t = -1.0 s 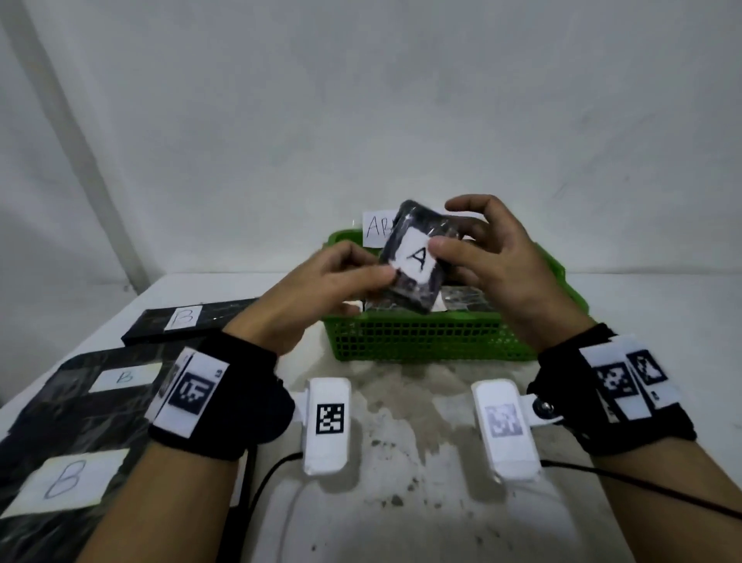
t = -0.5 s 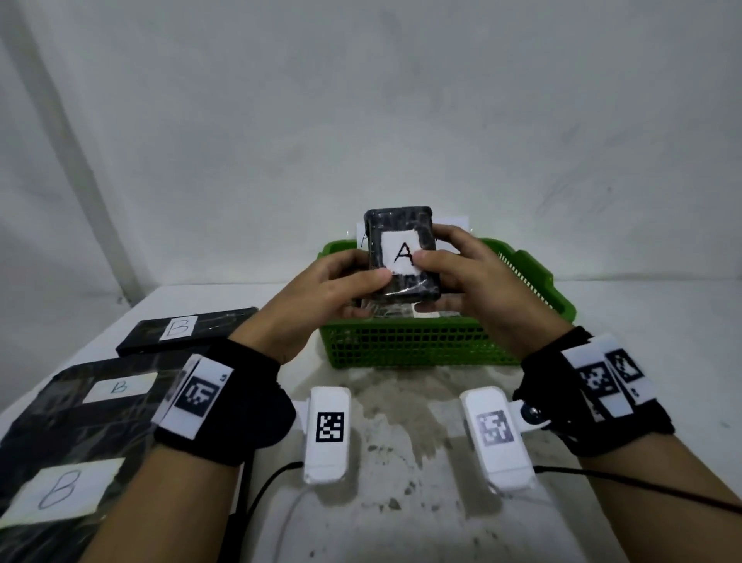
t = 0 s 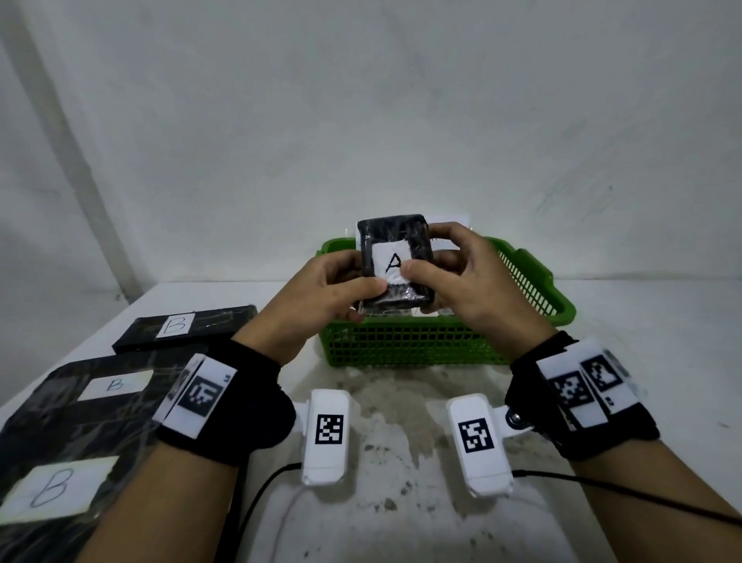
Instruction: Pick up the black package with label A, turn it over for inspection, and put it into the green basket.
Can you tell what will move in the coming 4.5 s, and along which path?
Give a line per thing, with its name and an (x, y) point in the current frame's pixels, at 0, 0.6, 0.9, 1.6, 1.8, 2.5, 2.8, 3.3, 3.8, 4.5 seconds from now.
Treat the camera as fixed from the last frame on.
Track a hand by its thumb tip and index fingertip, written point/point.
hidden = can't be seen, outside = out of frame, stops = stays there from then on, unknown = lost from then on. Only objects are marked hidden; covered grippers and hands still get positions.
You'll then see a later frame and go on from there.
small black wrapped package with label A: (394, 261) (397, 255) (412, 256) (406, 266) (410, 261) (410, 264) (418, 257) (414, 263) (403, 254) (414, 255)
left hand: (381, 280)/(391, 259) (390, 267)/(368, 249) (395, 266)/(394, 242) (376, 253)/(378, 258) (373, 252)/(376, 251) (381, 253)/(378, 256) (386, 268)/(381, 235) (375, 251)/(384, 223) (372, 218)/(400, 235) (385, 258)/(387, 237)
right hand: (402, 263)/(413, 232) (403, 260)/(406, 220) (418, 264)/(413, 225) (407, 268)/(419, 229) (413, 264)/(434, 217) (410, 259)/(407, 236) (418, 257)/(412, 245) (417, 257)/(411, 244) (409, 273)/(405, 221) (413, 259)/(422, 223)

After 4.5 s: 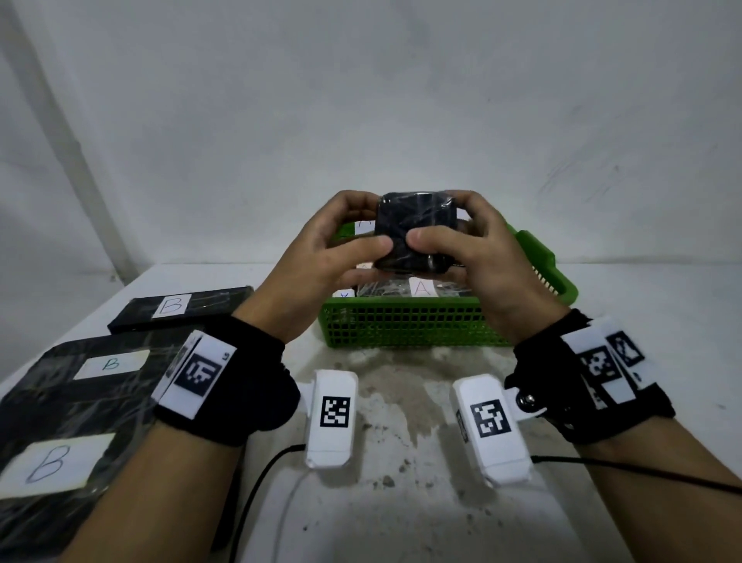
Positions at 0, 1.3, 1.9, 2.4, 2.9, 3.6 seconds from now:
small black wrapped package with label A: (415, 232) (417, 240) (405, 244) (422, 237) (417, 224) (420, 230)
left hand: (385, 234)/(387, 213) (395, 269)/(389, 207) (379, 193)/(391, 200) (413, 260)/(396, 179) (400, 255)/(367, 166) (412, 246)/(385, 178)
right hand: (414, 235)/(423, 199) (445, 197)/(408, 210) (419, 255)/(413, 209) (425, 235)/(413, 205) (468, 179)/(409, 194) (462, 177)/(413, 199)

